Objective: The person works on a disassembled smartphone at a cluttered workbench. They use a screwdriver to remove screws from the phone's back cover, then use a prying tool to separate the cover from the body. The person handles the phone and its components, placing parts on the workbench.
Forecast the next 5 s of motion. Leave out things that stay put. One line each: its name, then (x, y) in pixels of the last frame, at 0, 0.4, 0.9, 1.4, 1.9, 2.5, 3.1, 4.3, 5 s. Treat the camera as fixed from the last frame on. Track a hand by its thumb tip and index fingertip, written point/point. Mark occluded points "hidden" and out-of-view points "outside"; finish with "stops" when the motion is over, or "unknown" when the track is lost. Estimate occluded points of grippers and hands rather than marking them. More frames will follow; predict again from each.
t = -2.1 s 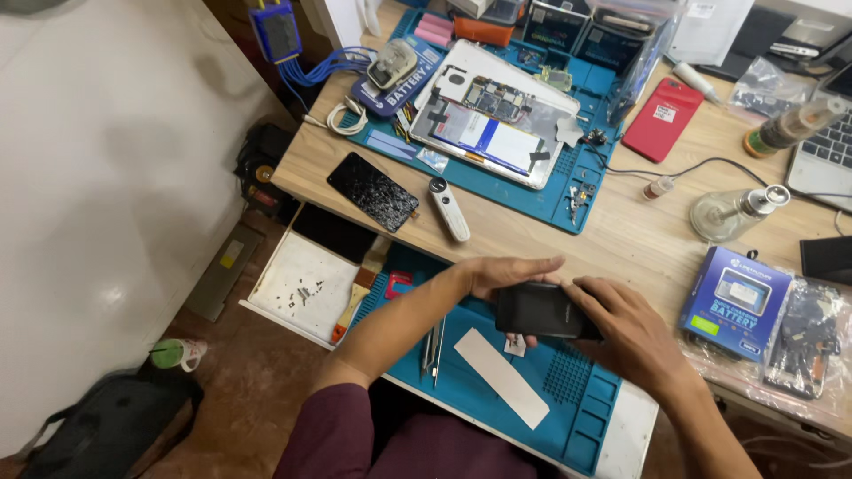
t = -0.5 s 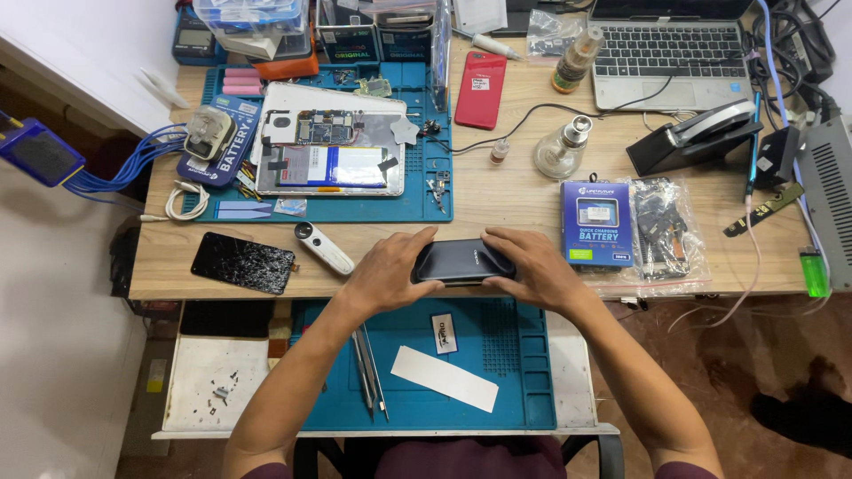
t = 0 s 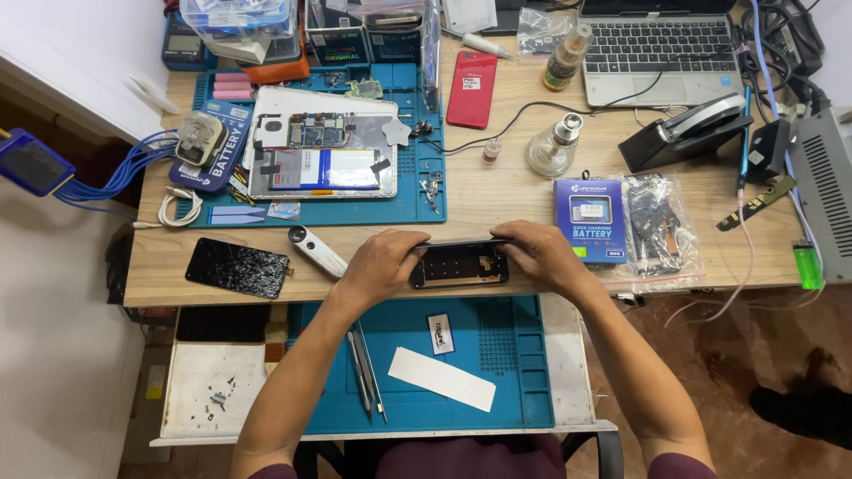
dark grey phone back cover: (459, 245) (460, 244) (462, 240) (460, 254) (466, 273) (463, 271) stops
left hand: (422, 250)/(429, 238) (424, 248)/(434, 239) (417, 256)/(437, 239) (426, 267)/(424, 235) (431, 278)/(431, 282) (435, 292)/(434, 288) (441, 298)/(438, 286) (348, 467)/(333, 448) (316, 396)/(282, 362)
right hand: (504, 244)/(488, 233) (512, 240)/(492, 233) (515, 239)/(506, 219) (508, 253)/(509, 225) (510, 273)/(506, 273) (513, 284)/(505, 282) (543, 312)/(533, 307) (465, 446)/(472, 389) (476, 334)/(506, 317)

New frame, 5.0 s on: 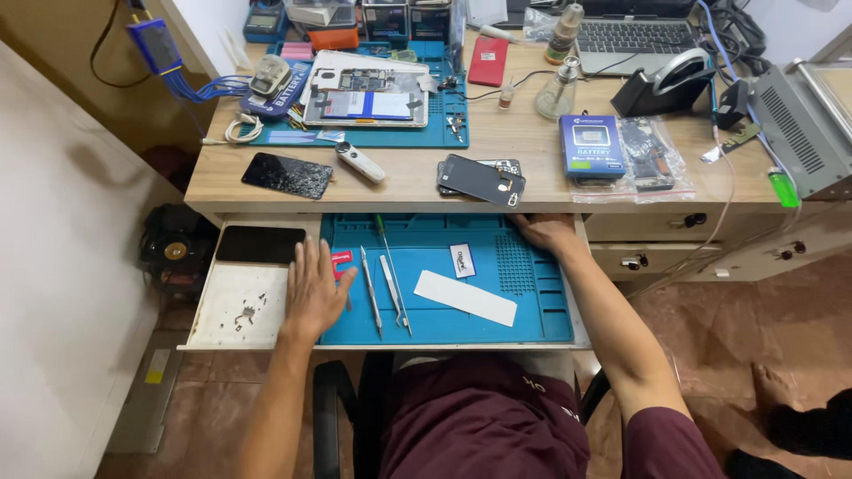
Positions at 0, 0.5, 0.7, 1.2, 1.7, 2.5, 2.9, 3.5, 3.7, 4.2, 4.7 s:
small black screwdriver: hidden hidden hidden hidden hidden hidden hidden (562, 242) (533, 255) (476, 292) (476, 292)
left hand: (355, 263)/(322, 243) (335, 217)/(319, 224) (348, 211)/(336, 210) (358, 211)/(338, 217) (330, 215)/(307, 229) (325, 223)/(306, 220) (331, 224)/(308, 216) (341, 221)/(308, 239) (345, 221)/(310, 232) (345, 218)/(312, 235) (389, 222)/(371, 215)
right hand: (503, 204)/(526, 209) (529, 208)/(551, 221) (515, 207)/(548, 222) (514, 213)/(543, 221) (512, 224)/(533, 214) (514, 204)/(537, 209) (541, 224)/(557, 228) (573, 247)/(570, 226) (546, 263)/(541, 245) (537, 220)/(551, 219) (520, 210)/(542, 217)

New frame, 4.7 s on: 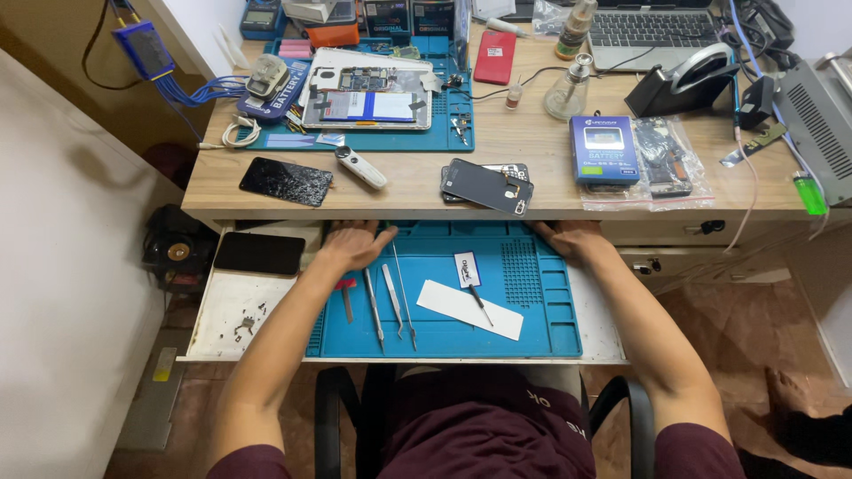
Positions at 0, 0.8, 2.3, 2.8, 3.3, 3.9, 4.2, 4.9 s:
silver screwdriver with red cap: hidden hidden outside outside outside (560, 119) (530, 148) (553, 194)
left hand: (393, 232)/(375, 224) (402, 259)/(382, 230) (461, 234)/(458, 210) unknown
right hand: (528, 221)/(552, 226) (527, 214)/(557, 232) (513, 250)/(508, 244) (604, 216)/(587, 216) outside (566, 136)/(544, 137) (540, 164)/(524, 162) (554, 210)/(549, 206)

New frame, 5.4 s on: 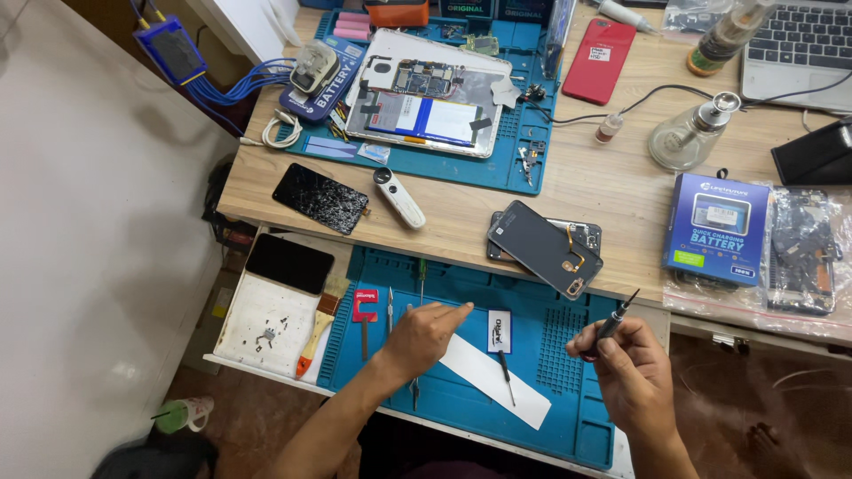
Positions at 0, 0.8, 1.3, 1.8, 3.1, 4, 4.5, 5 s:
silver screwdriver with red cap: (608, 326) (614, 321) (629, 325) (674, 298) (611, 217) (612, 216) (611, 212) (593, 211)
left hand: (453, 319)/(469, 304) (465, 323)/(459, 323) (457, 318)/(459, 299) (454, 305)/(451, 296) (523, 277)/(514, 223) (523, 278)/(512, 224) unknown
right hand: (607, 347)/(602, 335) (611, 342)/(606, 334) (632, 343)/(626, 333) (680, 312)/(675, 285) (610, 221)/(607, 216) (606, 219)/(607, 216) (607, 215)/(608, 215) (598, 216)/(597, 210)

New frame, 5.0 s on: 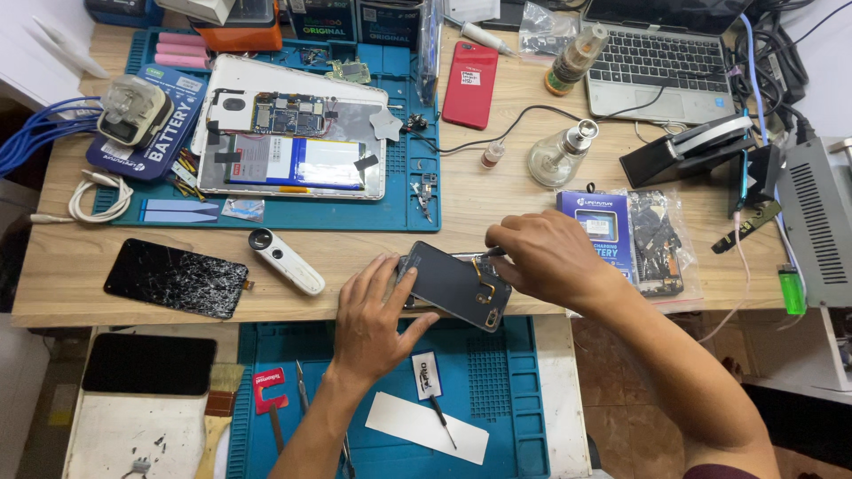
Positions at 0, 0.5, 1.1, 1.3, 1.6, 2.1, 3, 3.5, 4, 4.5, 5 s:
silver screwdriver with red cap: (495, 251) (488, 249) (482, 248) (485, 249) (491, 250) (496, 249) (517, 245) (536, 250) (517, 254) (516, 244) (516, 243)
left hand: (439, 317)/(416, 271) (435, 308)/(412, 275) (435, 309)/(412, 275) (435, 309)/(411, 275) (435, 309)/(411, 275) (436, 310)/(411, 275) (485, 261)/(475, 239) (464, 229)/(467, 225) (463, 264)/(465, 252) (467, 277)/(465, 258) (467, 278)/(467, 256)
right hand: (500, 254)/(498, 248) (499, 249)/(489, 242) (492, 254)/(482, 237) (489, 251)/(484, 228) (499, 250)/(487, 227) (499, 254)/(487, 227) (535, 253)/(532, 242) (544, 254)/(543, 245) (522, 258)/(521, 253) (519, 248)/(516, 241) (519, 247)/(515, 239)

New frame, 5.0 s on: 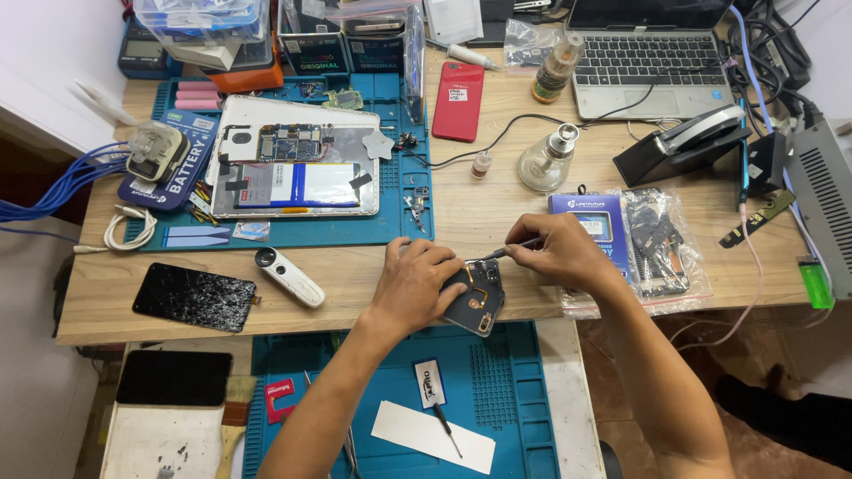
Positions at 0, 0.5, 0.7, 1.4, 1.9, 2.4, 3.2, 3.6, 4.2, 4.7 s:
silver screwdriver with red cap: (509, 249) (510, 247) (508, 275) (513, 236) stops
metal tweezers: hidden hidden hidden (342, 440) (334, 435) (337, 380) (527, 255) (529, 248) (524, 248) (521, 249)
left hand: (462, 286)/(462, 264) (460, 284)/(467, 263) (439, 280)/(447, 254) (287, 434)/(287, 412) (343, 411)/(318, 438) (327, 366)/(312, 390) (469, 306)/(461, 266) (470, 326)/(462, 269) stops
right hand: (509, 252)/(506, 245) (515, 250)/(510, 242) (508, 281)/(506, 270) (511, 254)/(515, 238) (511, 254)/(516, 235) (517, 245)/(523, 226) (516, 259)/(517, 248) (518, 243)/(523, 244) (511, 248)/(520, 244) (507, 249)/(515, 245)

